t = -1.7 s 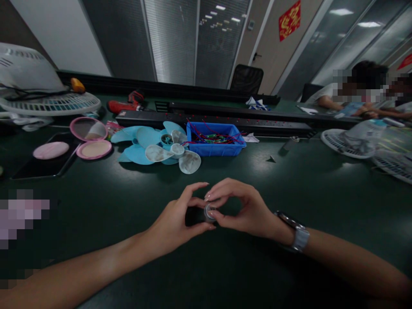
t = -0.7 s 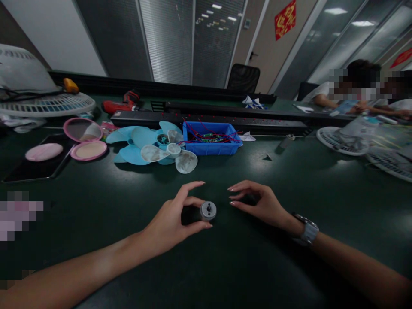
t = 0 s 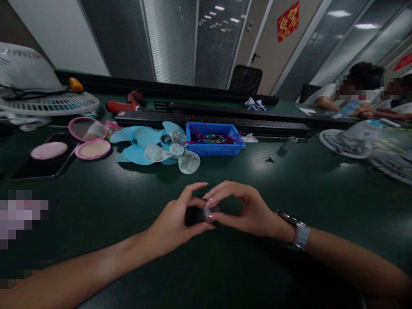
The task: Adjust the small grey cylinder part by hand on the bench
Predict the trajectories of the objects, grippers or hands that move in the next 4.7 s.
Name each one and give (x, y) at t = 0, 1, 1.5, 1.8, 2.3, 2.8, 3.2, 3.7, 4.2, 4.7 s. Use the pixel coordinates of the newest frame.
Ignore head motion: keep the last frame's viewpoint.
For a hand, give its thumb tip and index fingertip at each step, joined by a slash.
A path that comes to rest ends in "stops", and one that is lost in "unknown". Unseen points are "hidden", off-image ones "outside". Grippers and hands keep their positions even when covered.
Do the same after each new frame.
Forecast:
right hand: (214, 222)/(208, 206) (241, 209)/(236, 202) (235, 212)/(232, 202) (213, 220)/(209, 208) (212, 223)/(207, 208) (213, 217)/(209, 207) (221, 209)/(223, 186) (241, 212)/(238, 200) (225, 215)/(223, 204) (210, 220)/(208, 207)

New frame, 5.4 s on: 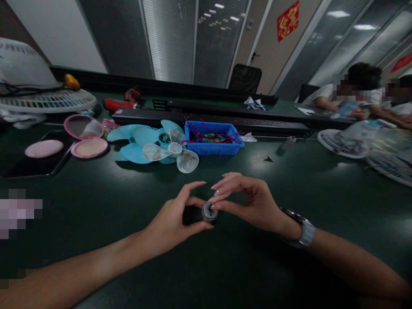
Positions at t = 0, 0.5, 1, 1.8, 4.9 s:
small grey metal cylinder motor: (209, 211) (210, 212) (209, 212) (209, 213) (198, 216)
right hand: (216, 210)/(215, 201) (238, 207)/(235, 198) (225, 213)/(225, 202) (211, 214)/(205, 208) (210, 218)/(208, 203)

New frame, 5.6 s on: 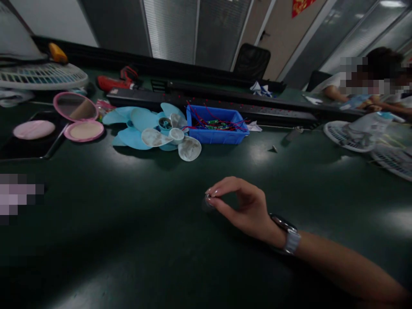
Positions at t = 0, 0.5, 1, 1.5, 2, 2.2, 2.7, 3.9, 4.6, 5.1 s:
right hand: (212, 204)/(214, 196) (212, 200)/(210, 192) (234, 194)/(236, 181) (239, 203)/(237, 192) (217, 213)/(216, 201) (212, 211)/(210, 201) (218, 213)/(220, 195) (245, 203)/(243, 190) (218, 208)/(215, 198) (218, 216)/(215, 197)

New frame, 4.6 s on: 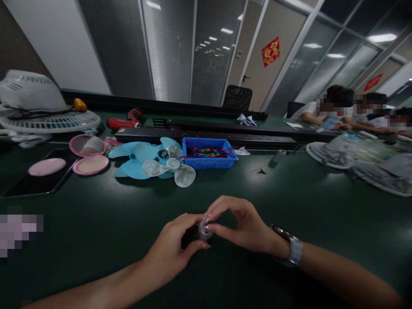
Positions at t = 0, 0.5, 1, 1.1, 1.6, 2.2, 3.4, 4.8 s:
right hand: (209, 233)/(205, 223) (210, 242)/(206, 222) (205, 233)/(206, 221) (210, 230)/(212, 216) (238, 227)/(235, 214) (209, 235)/(207, 225) (210, 229)/(210, 217) (206, 237)/(203, 224)

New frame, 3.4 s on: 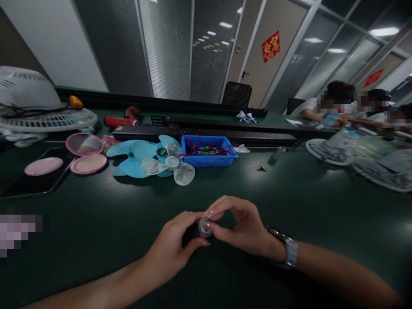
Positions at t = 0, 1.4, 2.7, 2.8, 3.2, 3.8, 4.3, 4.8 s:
right hand: (210, 227)/(210, 215) (206, 235)/(203, 222) (241, 224)/(237, 212) (239, 222)/(237, 209) (209, 236)/(206, 224) (210, 233)/(201, 223) (241, 221)/(238, 206) (238, 222)/(237, 214)

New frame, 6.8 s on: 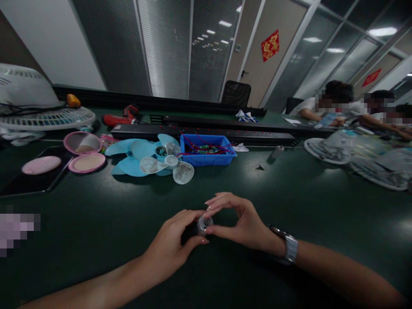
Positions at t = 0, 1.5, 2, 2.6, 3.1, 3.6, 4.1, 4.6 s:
right hand: (208, 234)/(207, 217) (204, 231)/(205, 220) (207, 233)/(209, 218) (216, 223)/(214, 198) (241, 228)/(238, 215) (222, 224)/(220, 213) (208, 232)/(206, 218) (206, 237)/(203, 214)

